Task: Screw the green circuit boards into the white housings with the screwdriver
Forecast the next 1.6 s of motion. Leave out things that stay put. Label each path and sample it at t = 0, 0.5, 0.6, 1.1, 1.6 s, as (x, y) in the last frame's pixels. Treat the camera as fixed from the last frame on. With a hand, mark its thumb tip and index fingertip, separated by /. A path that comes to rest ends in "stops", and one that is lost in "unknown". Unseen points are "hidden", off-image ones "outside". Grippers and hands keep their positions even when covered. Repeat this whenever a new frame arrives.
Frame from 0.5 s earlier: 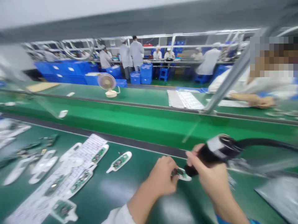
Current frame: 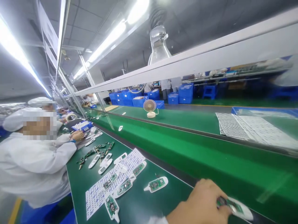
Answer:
white housing with green circuit board: (233, 207) (232, 152) (263, 165) stops
left hand: (232, 210)/(227, 199) (215, 157)/(211, 149) (225, 179)/(224, 175) outside outside

